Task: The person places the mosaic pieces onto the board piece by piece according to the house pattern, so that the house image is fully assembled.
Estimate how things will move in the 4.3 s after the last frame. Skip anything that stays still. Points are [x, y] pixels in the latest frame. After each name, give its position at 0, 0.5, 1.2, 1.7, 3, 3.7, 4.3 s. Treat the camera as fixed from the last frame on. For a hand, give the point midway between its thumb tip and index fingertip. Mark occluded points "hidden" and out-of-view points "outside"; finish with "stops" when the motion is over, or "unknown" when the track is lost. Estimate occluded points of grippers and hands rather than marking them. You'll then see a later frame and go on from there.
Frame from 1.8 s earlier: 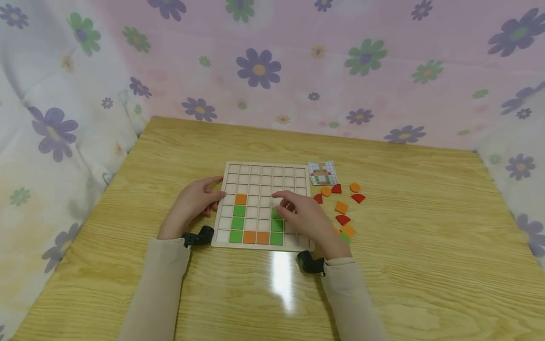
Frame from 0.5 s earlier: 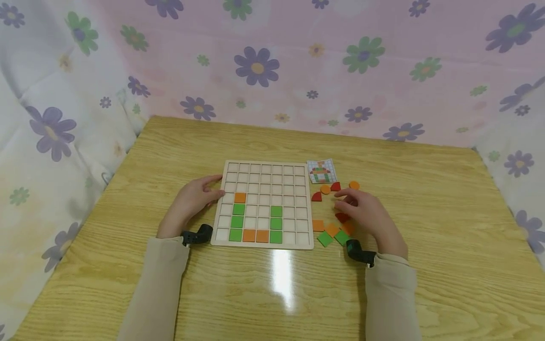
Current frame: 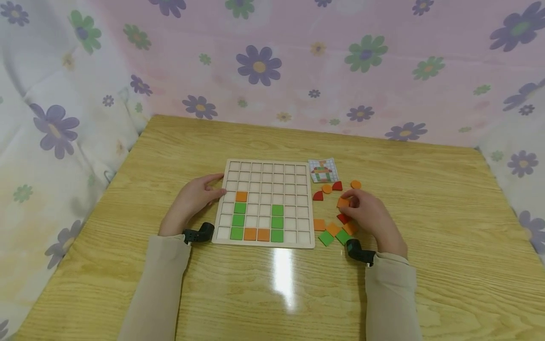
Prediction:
orange square tile: [342, 203] [340, 202] [305, 199] [294, 197] [265, 191] [255, 196] [253, 196]
right hand: [347, 206] [342, 202] [307, 198] [297, 196] [268, 190] [258, 196] [257, 197]

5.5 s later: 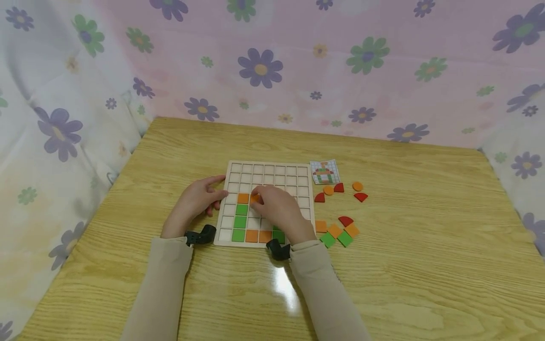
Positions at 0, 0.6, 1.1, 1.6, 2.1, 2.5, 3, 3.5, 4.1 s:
orange square tile: [321, 226] [321, 226] [321, 226] [321, 226] [321, 226] [321, 226] [322, 221] [322, 219] [318, 208]
right hand: [256, 201] [263, 213] [287, 222] [308, 226] [323, 226] [324, 229] [325, 223] [323, 220] [316, 210]

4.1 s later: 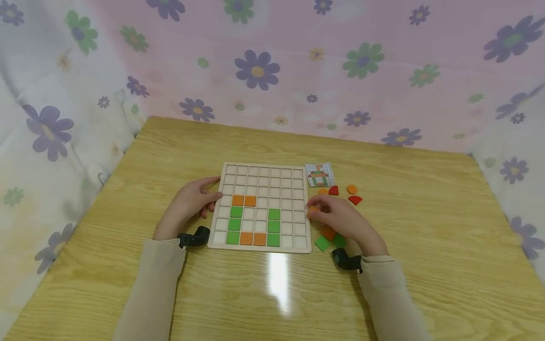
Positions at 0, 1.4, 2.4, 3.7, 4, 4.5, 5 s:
orange square tile: [313, 210] [273, 200] [263, 200] stops
right hand: [312, 212] [277, 200] [270, 203] [272, 203] [278, 208] [291, 218] [306, 221]

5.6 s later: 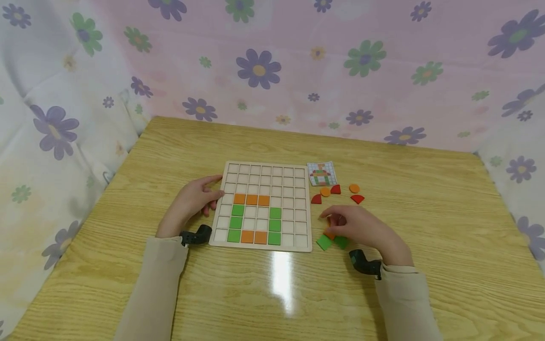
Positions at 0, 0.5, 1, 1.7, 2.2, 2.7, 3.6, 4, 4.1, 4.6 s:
orange square tile: [330, 234] [330, 230] [335, 229] [339, 223] [327, 211] [310, 207] [281, 195] [277, 198] stops
right hand: [329, 227] [335, 231] [340, 232] [342, 225] [330, 214] [313, 209] [285, 196] [281, 199] stops

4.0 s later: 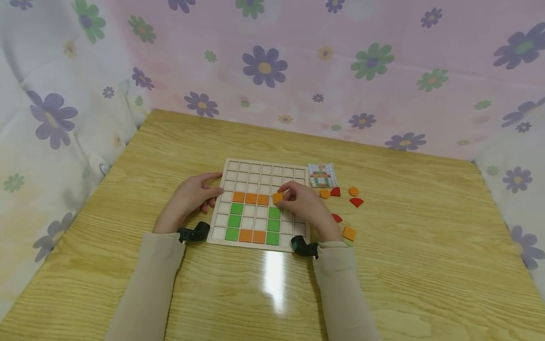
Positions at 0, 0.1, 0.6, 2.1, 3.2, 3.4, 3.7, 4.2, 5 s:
red quarter-circle tile: [319, 200] [319, 200] [319, 200] [319, 200] [318, 199] [319, 199] [319, 199] [317, 196] [292, 193]
right hand: [281, 199] [281, 200] [280, 203] [274, 201] [321, 201] [321, 202] [322, 203] [319, 197] [294, 196]

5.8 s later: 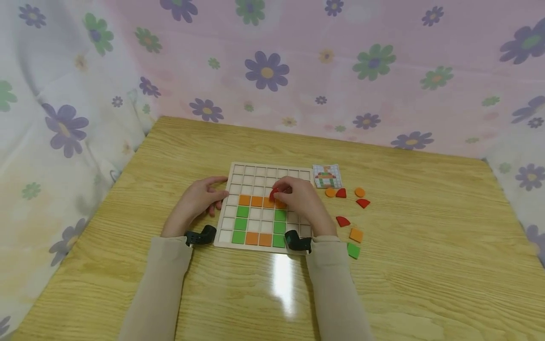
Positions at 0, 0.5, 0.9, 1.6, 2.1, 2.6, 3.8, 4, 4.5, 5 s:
red quarter-circle tile: [274, 193] [262, 191] [242, 192] [233, 197] stops
right hand: [278, 193] [268, 190] [248, 190] [238, 195] [237, 198] [234, 198] [278, 203] [292, 199] [325, 186] [346, 189]

